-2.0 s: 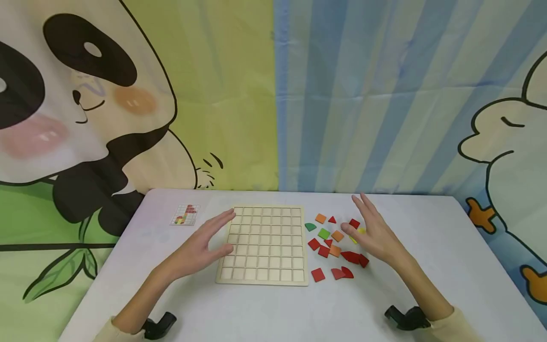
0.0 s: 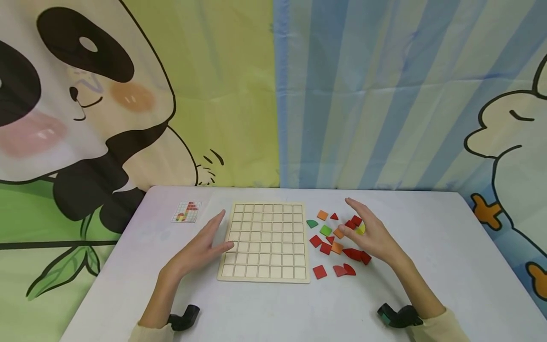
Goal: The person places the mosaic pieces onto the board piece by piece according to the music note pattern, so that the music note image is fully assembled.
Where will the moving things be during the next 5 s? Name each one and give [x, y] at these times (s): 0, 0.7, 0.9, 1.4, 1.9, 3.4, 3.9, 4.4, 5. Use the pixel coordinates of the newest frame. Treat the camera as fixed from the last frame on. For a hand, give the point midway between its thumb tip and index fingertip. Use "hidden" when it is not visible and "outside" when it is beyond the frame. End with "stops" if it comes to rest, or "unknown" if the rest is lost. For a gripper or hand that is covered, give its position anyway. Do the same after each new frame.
red square tile: [316, 241] [316, 241] [316, 241] [316, 241] [315, 241] [318, 234] [319, 231] [289, 216] [267, 207]
left hand: [226, 227] [229, 239] [229, 245] [226, 245] unknown
right hand: [341, 215] [327, 230] [325, 235] [317, 246] [313, 243] [316, 238] [316, 235] [286, 217] [266, 206]

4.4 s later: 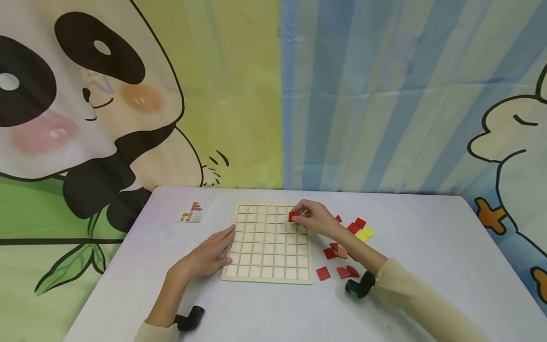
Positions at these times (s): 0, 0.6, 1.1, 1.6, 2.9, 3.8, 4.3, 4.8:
red square tile: [293, 217] [271, 208] stops
red square tile: [330, 254] [330, 254] [330, 254] [330, 254] [330, 254] [327, 254] [327, 254] [306, 231]
right hand: [290, 218] [270, 207] [269, 208] [268, 210] [348, 231] [327, 260] [326, 262] [302, 236]

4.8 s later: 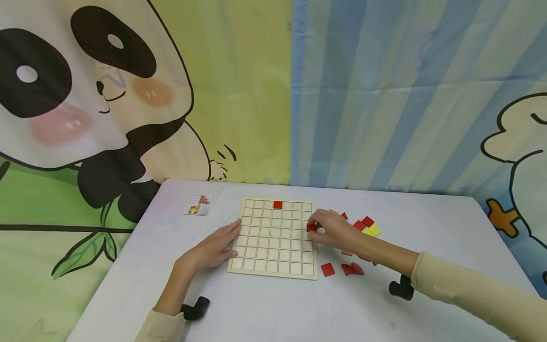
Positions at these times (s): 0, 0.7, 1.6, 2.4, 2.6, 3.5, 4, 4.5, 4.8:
red square tile: [311, 227] [279, 215] stops
right hand: [308, 232] [275, 219] [271, 219] [275, 219] [281, 217] [328, 276] stops

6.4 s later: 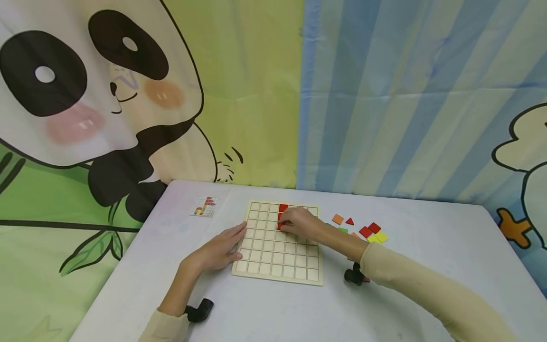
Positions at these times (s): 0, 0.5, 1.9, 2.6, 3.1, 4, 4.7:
red square tile: hidden hidden hidden hidden hidden [371, 260] [366, 247]
right hand: [278, 229] [277, 230] [281, 236] [320, 251] [349, 249] [369, 265] [364, 253]

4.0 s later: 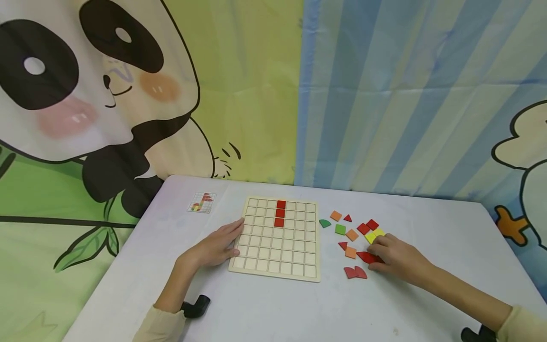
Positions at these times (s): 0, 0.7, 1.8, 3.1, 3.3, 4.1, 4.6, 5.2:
red square tile: [368, 257] [364, 244] [288, 215] stops
right hand: [367, 263] [361, 250] [288, 219] [286, 219] [290, 218] [369, 251] [377, 257] [368, 232]

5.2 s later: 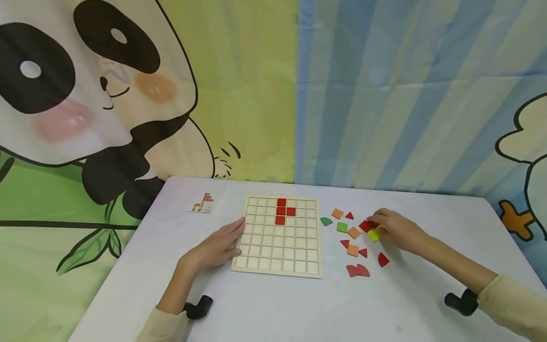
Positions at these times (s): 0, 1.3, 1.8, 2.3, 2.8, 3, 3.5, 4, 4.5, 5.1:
red square tile: [373, 223] [376, 214] [311, 216] [289, 221] stops
right hand: [370, 230] [371, 220] [309, 217] [288, 223] [289, 225] [289, 228] [303, 225] [351, 223] [367, 230] [365, 232]

